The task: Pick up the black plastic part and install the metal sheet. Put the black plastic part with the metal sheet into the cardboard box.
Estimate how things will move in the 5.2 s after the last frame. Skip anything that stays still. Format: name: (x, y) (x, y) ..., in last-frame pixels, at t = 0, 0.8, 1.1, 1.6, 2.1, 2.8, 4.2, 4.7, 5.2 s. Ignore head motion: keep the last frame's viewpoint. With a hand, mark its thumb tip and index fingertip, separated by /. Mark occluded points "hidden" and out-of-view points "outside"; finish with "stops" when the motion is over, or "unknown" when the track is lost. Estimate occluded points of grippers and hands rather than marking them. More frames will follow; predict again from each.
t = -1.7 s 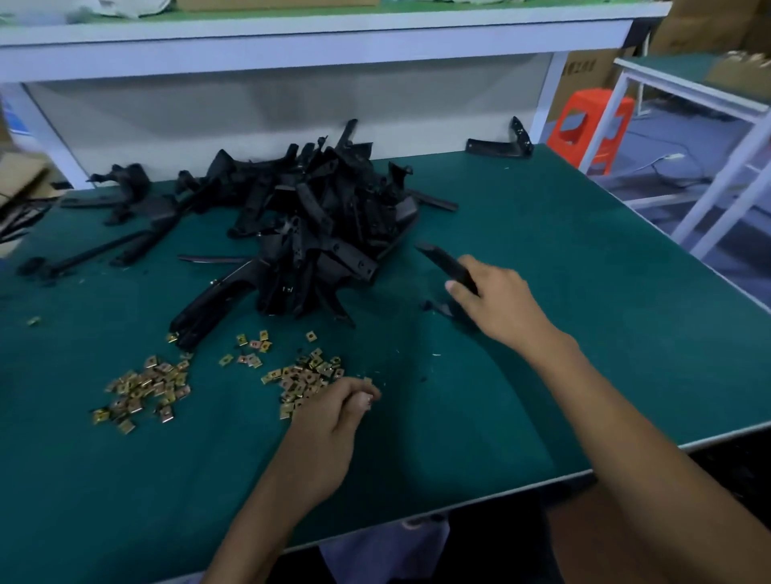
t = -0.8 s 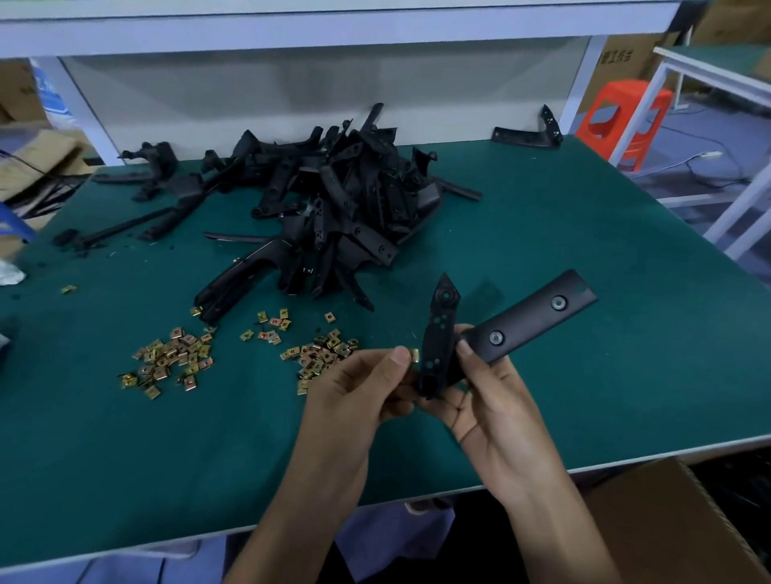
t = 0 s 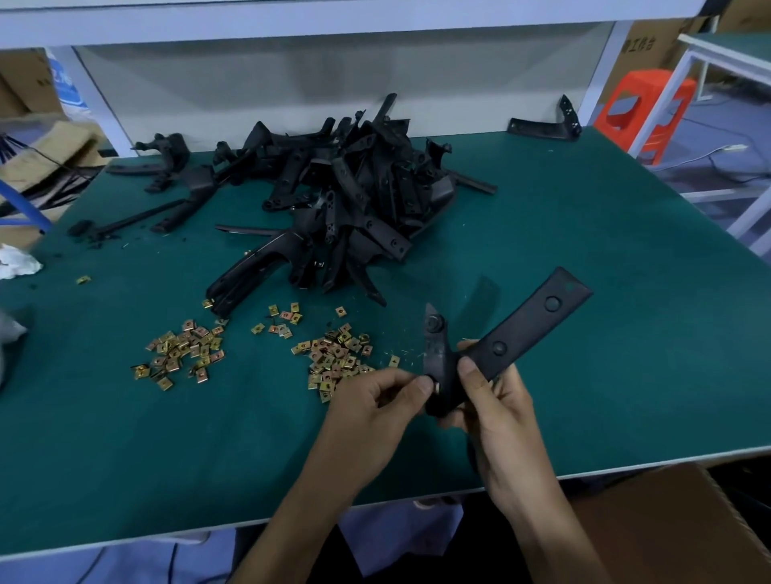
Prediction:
black L-shaped plastic part: (492, 354) (506, 347) (498, 346) (486, 348) (468, 354) (490, 353) hidden hidden hidden
black L-shaped plastic part: (357, 270) (357, 270) (357, 270) (357, 270) (357, 270) (357, 270) (357, 270) (388, 286) (426, 306)
small brass metal clip: (435, 387) (451, 367) (444, 374) (433, 382) (429, 405) (425, 361) hidden hidden hidden
small brass metal clip: hidden (421, 345) (425, 339) (427, 341) (411, 366) (438, 326) hidden hidden hidden
left hand: (428, 379)/(437, 394) (414, 347)/(428, 333) (417, 343)/(426, 329) (423, 344)/(419, 321) (407, 377)/(407, 334) (441, 379)/(424, 379) unknown
right hand: (459, 363)/(454, 355) (475, 350)/(463, 342) (468, 352)/(455, 345) (459, 358)/(446, 350) (444, 366)/(433, 361) (460, 348)/(458, 344) unknown

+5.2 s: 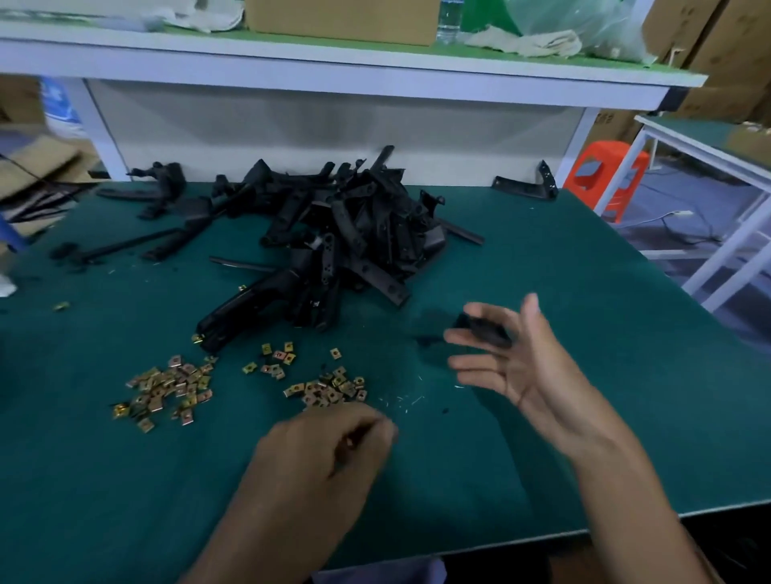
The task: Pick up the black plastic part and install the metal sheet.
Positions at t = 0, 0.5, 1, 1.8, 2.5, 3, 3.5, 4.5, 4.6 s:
black L-shaped plastic part: (429, 356) (470, 382) (478, 358) (468, 371) (473, 373) (462, 371) stops

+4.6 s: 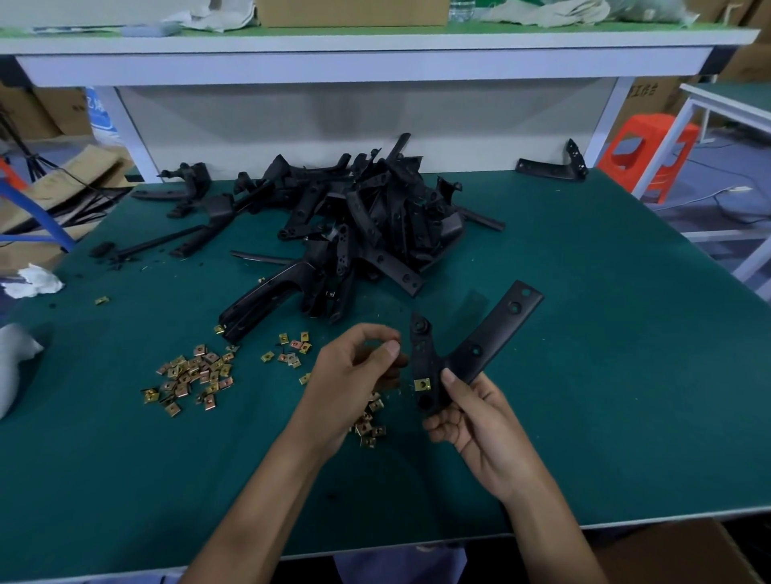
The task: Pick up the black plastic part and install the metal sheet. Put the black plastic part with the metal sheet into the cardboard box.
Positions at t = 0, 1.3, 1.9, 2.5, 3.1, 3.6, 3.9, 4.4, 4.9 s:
black L-shaped plastic part: (466, 359) (474, 391) hidden hidden hidden hidden hidden hidden hidden
black L-shaped plastic part: (393, 267) (393, 267) (393, 267) (386, 265) (470, 268) (460, 347) (477, 377) (485, 372) (489, 377)
small brass metal clip: (422, 384) (424, 428) hidden hidden hidden hidden hidden hidden hidden
small brass metal clip: (399, 346) (419, 385) hidden hidden hidden hidden hidden hidden hidden
left hand: (396, 345)/(404, 338) (423, 394)/(415, 368) (471, 414)/(497, 413) (376, 400)/(389, 389) (395, 412)/(391, 384) (396, 424)/(392, 402) (390, 408)/(392, 396) (385, 377)/(389, 368) (413, 384)/(410, 373)
right hand: (439, 378)/(434, 378) (442, 409)/(440, 410) outside/(746, 529) (391, 287)/(410, 264) (504, 270)/(506, 265) (434, 340)/(438, 327) (454, 361)/(451, 356) (435, 360)/(437, 333) (447, 361)/(442, 334)

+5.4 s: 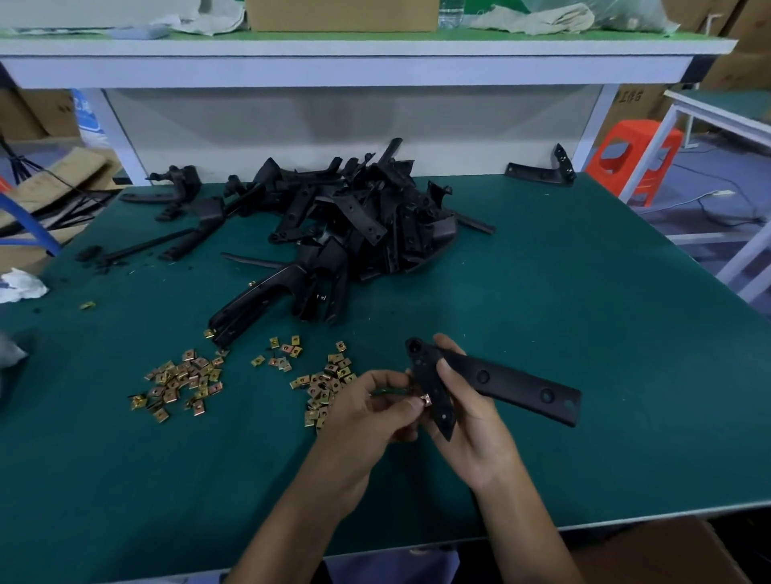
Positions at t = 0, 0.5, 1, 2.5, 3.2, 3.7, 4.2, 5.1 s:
black L-shaped plastic part: (477, 377) (489, 380) (489, 377) (487, 390) hidden hidden hidden hidden
small brass metal clip: (425, 400) (445, 393) (443, 399) (433, 427) hidden hidden hidden hidden
left hand: (417, 403)/(413, 388) (349, 340)/(355, 338) (392, 353)/(398, 348) (424, 387)/(395, 351) (374, 385)/(381, 387) unknown
right hand: (433, 367)/(426, 339) (450, 358)/(449, 337) (445, 361)/(441, 338) (426, 383)/(426, 360) outside/(736, 455) unknown

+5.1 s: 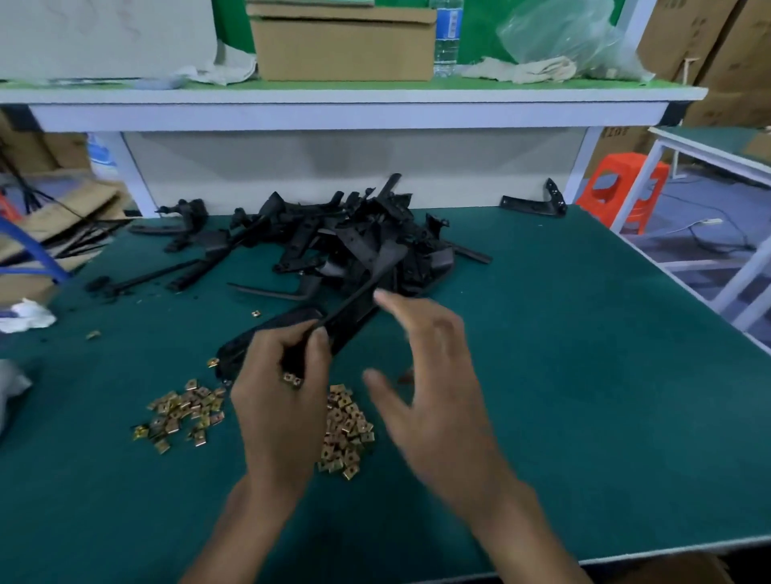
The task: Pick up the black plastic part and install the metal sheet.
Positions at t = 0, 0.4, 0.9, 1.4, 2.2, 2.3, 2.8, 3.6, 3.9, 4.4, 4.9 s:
black L-shaped plastic part: hidden (447, 355) (464, 384) (471, 391) (458, 394) (457, 395) (450, 394) (454, 390) (440, 392) (463, 387) (463, 387)

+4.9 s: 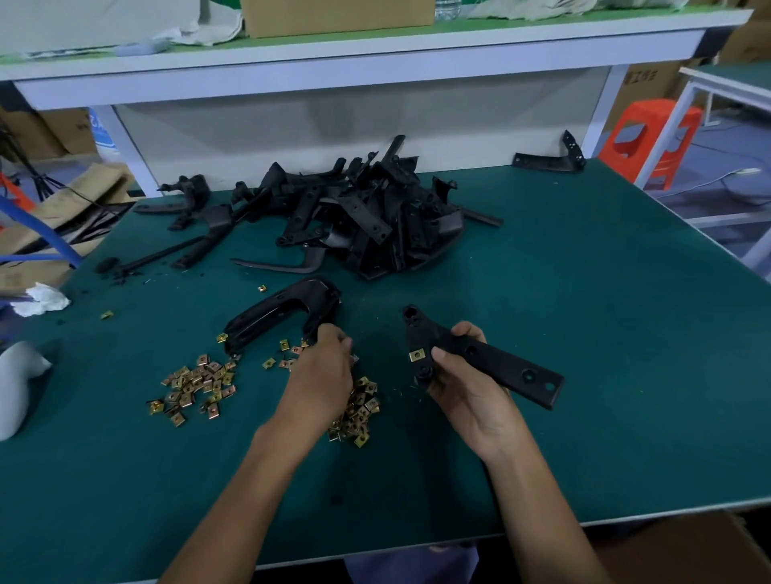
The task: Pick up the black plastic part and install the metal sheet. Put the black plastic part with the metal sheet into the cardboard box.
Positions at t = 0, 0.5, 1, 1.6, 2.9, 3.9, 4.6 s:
black L-shaped plastic part: (288, 306) (288, 306) (288, 306) (288, 306) (288, 306) (425, 321) (470, 358)
small brass metal clip: hidden (373, 331) (379, 332) (398, 336) hidden hidden hidden
left hand: (347, 337)/(347, 350) (372, 339)/(376, 321) (379, 338)/(388, 336) (399, 337)/(407, 338) (351, 368)/(361, 359) (352, 303)/(407, 307) (344, 352)/(357, 355)
right hand: (428, 354)/(450, 333) (437, 354)/(455, 331) (438, 356)/(455, 334) (426, 363)/(450, 332) (625, 406)/(631, 385) (392, 377)/(396, 328) (418, 347)/(437, 328)

